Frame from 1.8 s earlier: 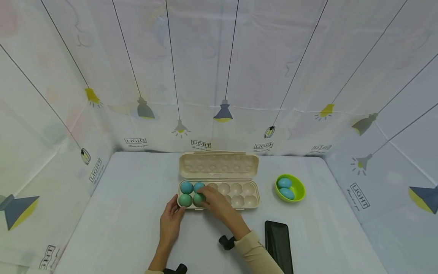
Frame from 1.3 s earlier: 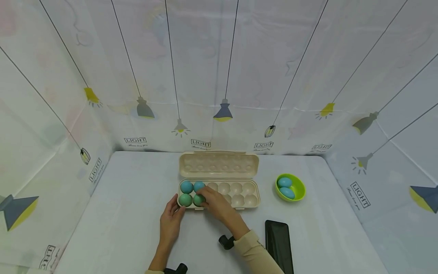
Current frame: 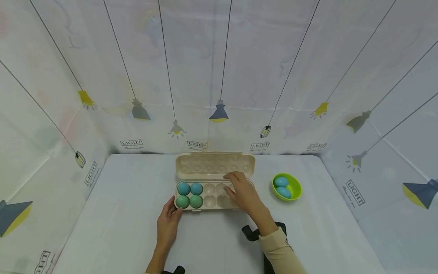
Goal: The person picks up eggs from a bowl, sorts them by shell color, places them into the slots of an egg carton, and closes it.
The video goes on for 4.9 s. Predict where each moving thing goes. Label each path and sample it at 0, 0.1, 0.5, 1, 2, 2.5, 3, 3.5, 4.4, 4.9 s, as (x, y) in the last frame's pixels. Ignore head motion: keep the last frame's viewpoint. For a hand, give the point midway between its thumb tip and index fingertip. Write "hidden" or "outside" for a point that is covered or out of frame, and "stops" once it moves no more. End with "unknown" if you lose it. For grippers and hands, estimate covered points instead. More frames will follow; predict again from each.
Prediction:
blue egg: (281, 182) (281, 182) (281, 182) (281, 182) (280, 181) (281, 181) (282, 177) (270, 173) (222, 180) (210, 187)
right hand: (230, 182) (235, 179) (260, 171) (281, 173) (283, 179) (284, 180) (285, 174) (272, 170) (226, 178) (215, 183)

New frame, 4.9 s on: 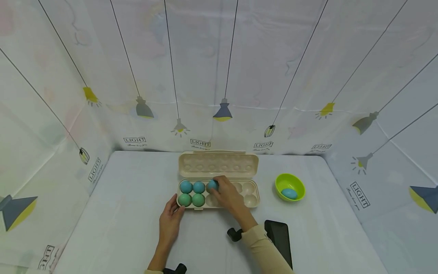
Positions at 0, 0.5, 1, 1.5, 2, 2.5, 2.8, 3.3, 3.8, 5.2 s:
blue egg: (289, 193) (289, 193) (289, 193) (289, 193) (289, 193) (289, 193) (289, 193) (287, 191) (286, 189) (251, 178)
right hand: (218, 183) (215, 184) (215, 184) (236, 179) (258, 175) (285, 178) (291, 184) (291, 188) (290, 186) (253, 177)

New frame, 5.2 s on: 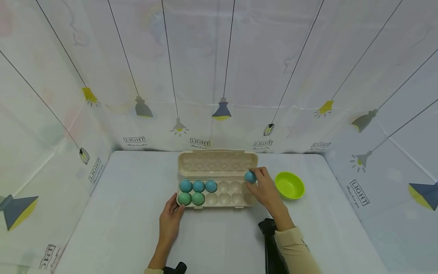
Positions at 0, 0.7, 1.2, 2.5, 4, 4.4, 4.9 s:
blue egg: (250, 177) (224, 184) stops
beige egg carton: (218, 179) (218, 179) (218, 179) (218, 179) (218, 181) (217, 181) (217, 188)
left hand: (186, 198) (186, 198) (187, 198) (187, 198) (184, 157) (188, 153) (191, 168)
right hand: (253, 176) (229, 181) (228, 184) (245, 152) (252, 152) (253, 154) (252, 170)

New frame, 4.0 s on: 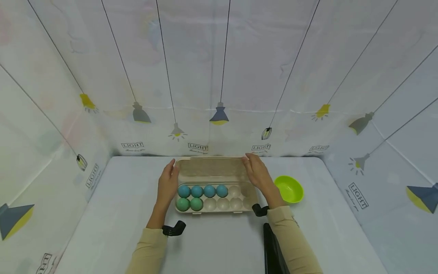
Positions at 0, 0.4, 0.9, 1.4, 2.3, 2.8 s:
beige egg carton: (216, 185) (215, 186) (215, 192) (215, 195) stops
left hand: (182, 161) (185, 158) (189, 172) (195, 195) (197, 204) (196, 204)
right hand: (250, 155) (251, 158) (250, 174) (248, 194) (247, 204) (247, 203)

